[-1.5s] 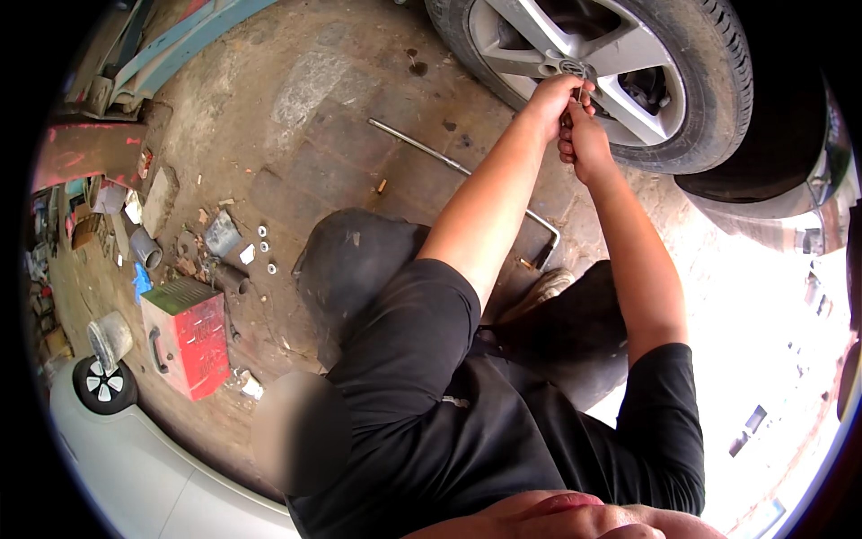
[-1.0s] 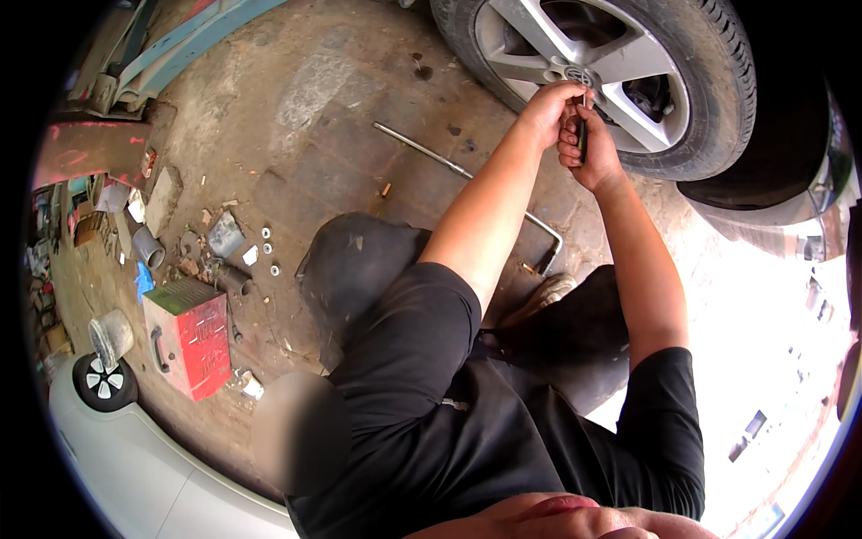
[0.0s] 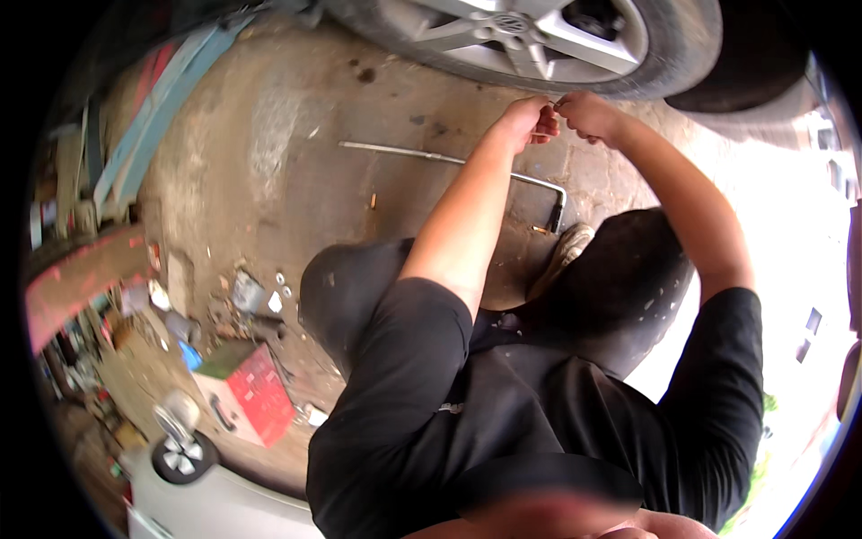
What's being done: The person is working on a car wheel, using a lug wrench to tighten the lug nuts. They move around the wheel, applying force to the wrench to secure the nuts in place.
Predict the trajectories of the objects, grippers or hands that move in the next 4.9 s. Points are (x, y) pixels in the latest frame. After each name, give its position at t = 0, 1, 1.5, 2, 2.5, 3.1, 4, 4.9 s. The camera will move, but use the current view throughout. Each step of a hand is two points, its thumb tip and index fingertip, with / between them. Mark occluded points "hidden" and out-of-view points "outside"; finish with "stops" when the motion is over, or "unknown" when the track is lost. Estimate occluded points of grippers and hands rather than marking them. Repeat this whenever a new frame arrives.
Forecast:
hook pick tool with black and yellow handle: (555, 108) (618, 169) (548, 188) hidden hidden hidden hidden (502, 201)
left hand: (546, 99)/(552, 115) (617, 177)/(611, 165) (550, 198)/(547, 196) (475, 207)/(470, 211) (454, 207)/(457, 212) (457, 216)/(455, 213) (457, 217)/(461, 222) (500, 198)/(495, 190)
right hand: (560, 112)/(562, 121) (618, 168)/(602, 164) (542, 186)/(527, 192) (472, 204)/(462, 193) (468, 199)/(452, 188) (470, 221)/(457, 202) (468, 223)/(462, 212) (514, 204)/(496, 192)

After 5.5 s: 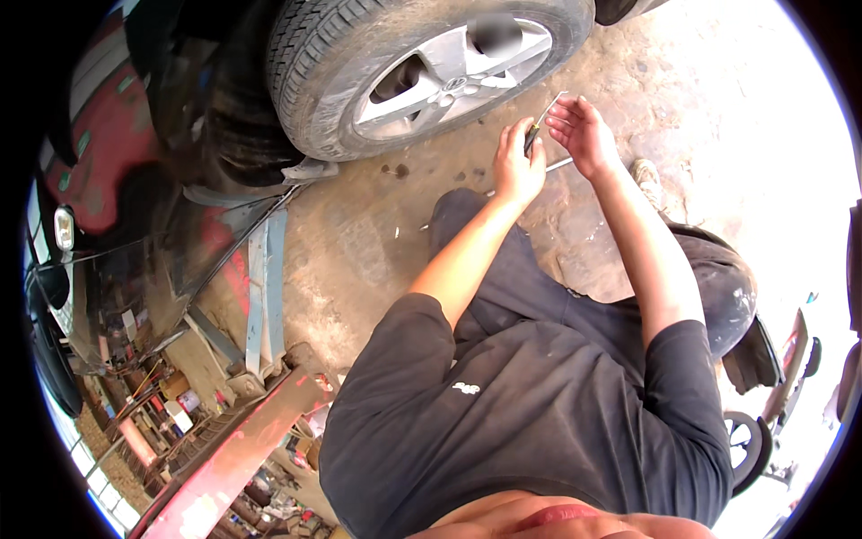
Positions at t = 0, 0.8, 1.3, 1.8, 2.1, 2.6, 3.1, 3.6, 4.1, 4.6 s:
hook pick tool with black and yellow handle: (536, 128) (522, 120) (507, 130) (484, 154) (520, 192) (598, 269) (628, 295) (547, 434) (538, 418) (506, 387)
white plastic bottle with red cap: hidden hidden hidden hidden hidden (564, 416) (564, 416) (564, 416) (547, 400) (503, 428)
left hand: (536, 140)/(529, 122) (527, 132)/(517, 125) (511, 139)/(503, 137) (490, 166)/(482, 164) (528, 205)/(514, 201) (611, 283)/(594, 282) (641, 305)/(624, 310) (549, 430)/(551, 438) (542, 413)/(547, 419) (507, 439)/(501, 446)
right hand: (580, 102)/(557, 103) (618, 165)/(610, 167) (583, 165)/(578, 166) (561, 205)/(552, 190) (557, 186)/(544, 176) (550, 202)/(537, 195) (544, 217)/(538, 213) (540, 215)/(532, 210) (538, 202)/(533, 200) (552, 178)/(540, 177)

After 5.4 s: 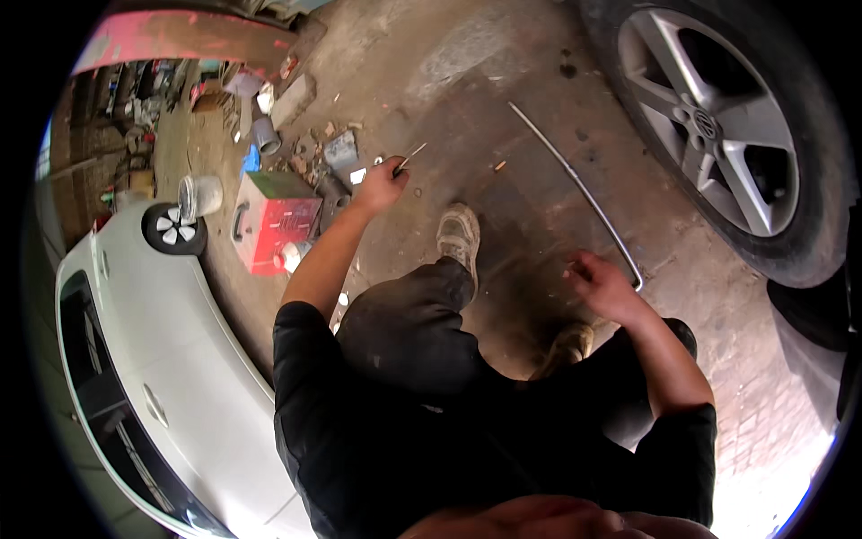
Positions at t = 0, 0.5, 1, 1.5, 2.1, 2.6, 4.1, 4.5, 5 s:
hook pick tool with black and yellow handle: (405, 160) (672, 156) (732, 231) (700, 173) (704, 162) (709, 157) (701, 205) (698, 189) (673, 124)
left hand: (405, 172)/(404, 166) (665, 168)/(657, 165) (736, 247)/(732, 249) (706, 182)/(704, 188) (710, 170)/(710, 167) (714, 167)/(712, 167) (704, 216)/(703, 218) (706, 205)/(704, 202) (672, 132)/(665, 119)
right hand: (571, 275)/(573, 261) (642, 343)/(662, 309) (645, 315)/(647, 299) (618, 285)/(628, 276) (624, 281)/(633, 271) (614, 300)/(627, 283) (703, 191)/(694, 196) (705, 197)/(708, 197) (680, 251)/(678, 248)

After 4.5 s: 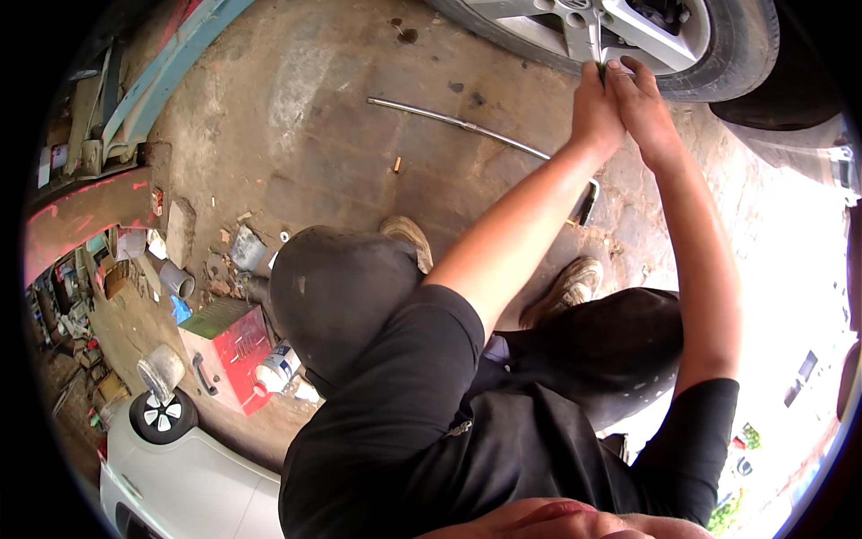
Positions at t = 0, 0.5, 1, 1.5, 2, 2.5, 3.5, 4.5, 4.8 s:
hook pick tool with black and yellow handle: (601, 65) (539, 20) (538, 4) (533, 12) (528, 20) (592, 37) (593, 43) (615, 49) (608, 58)
left hand: (618, 74)/(614, 73) (543, 27)/(528, 20) (538, 3)/outside (546, 11)/(536, 5) (521, 39)/(509, 32) (592, 46)/(600, 61) (588, 48)/outside (609, 26)/(592, 27) (606, 17)/(613, 30)
right hand: (614, 67)/(613, 67) (623, 131)/(616, 131) (627, 144)/(618, 145) (593, 29)/(575, 33) (549, 24)/(531, 21) (599, 50)/(578, 54) (589, 51)/(589, 48) (604, 37)/(606, 49) (607, 30)/(598, 41)

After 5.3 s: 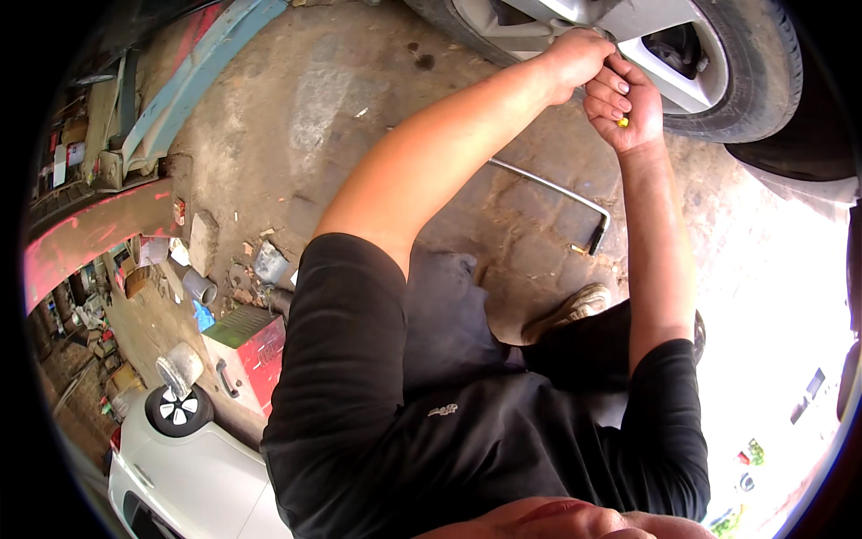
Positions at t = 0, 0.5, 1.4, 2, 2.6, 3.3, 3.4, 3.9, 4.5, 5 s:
hook pick tool with black and yellow handle: (617, 97) (619, 101) (575, 75) (608, 96) (618, 110) (598, 89) (590, 87) (586, 96) (523, 122) (515, 157)
left hand: (610, 51)/(621, 66) (616, 41)/(626, 63) (599, 36)/(601, 58) (603, 40)/(618, 69) (605, 51)/(616, 66) (602, 34)/(612, 55) (598, 36)/(609, 57) (596, 36)/(606, 55) (482, 30)/(484, 31) (303, 261)/(294, 259)
right hand: (617, 56)/(615, 65) (622, 55)/(618, 69) (603, 40)/(581, 49) (613, 56)/(601, 65) (612, 67)/(607, 79) (607, 53)/(599, 63) (602, 54)/(591, 60) (596, 68)/(580, 73) (528, 137)/(523, 143) (515, 169)/(518, 170)

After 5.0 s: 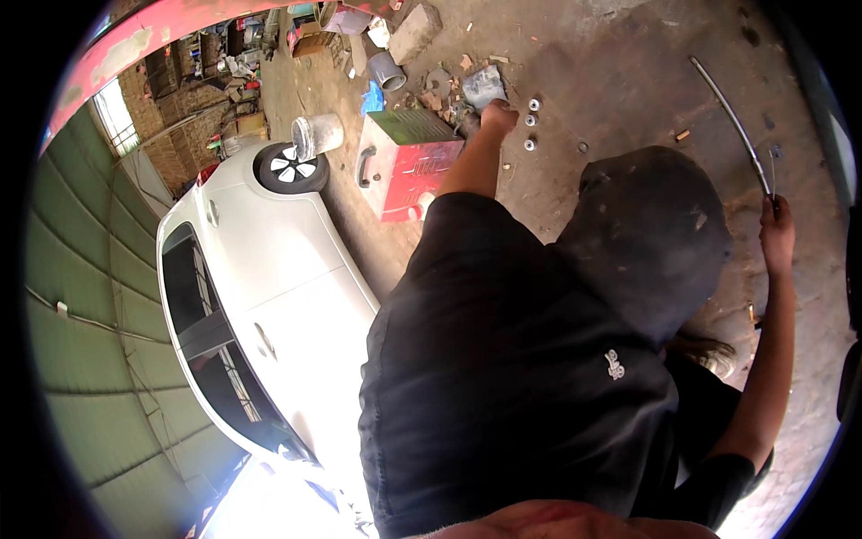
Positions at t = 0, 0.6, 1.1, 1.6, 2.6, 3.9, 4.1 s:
hook pick tool with black and yellow handle: (773, 189) (682, 166) hidden hidden hidden hidden hidden
left hand: (515, 111)/(506, 104) (569, 89)/(557, 73) (709, 121)/(712, 102) (628, 156)/(623, 142) (654, 173)/(654, 162) (573, 109)/(562, 106) (539, 141)/(537, 124)
right hand: (766, 198)/(765, 200) (714, 211)/(717, 189) (769, 250)/(775, 248) (778, 260)/(784, 259) (771, 252)/(775, 249) (732, 469)/(760, 446) outside/(735, 526)

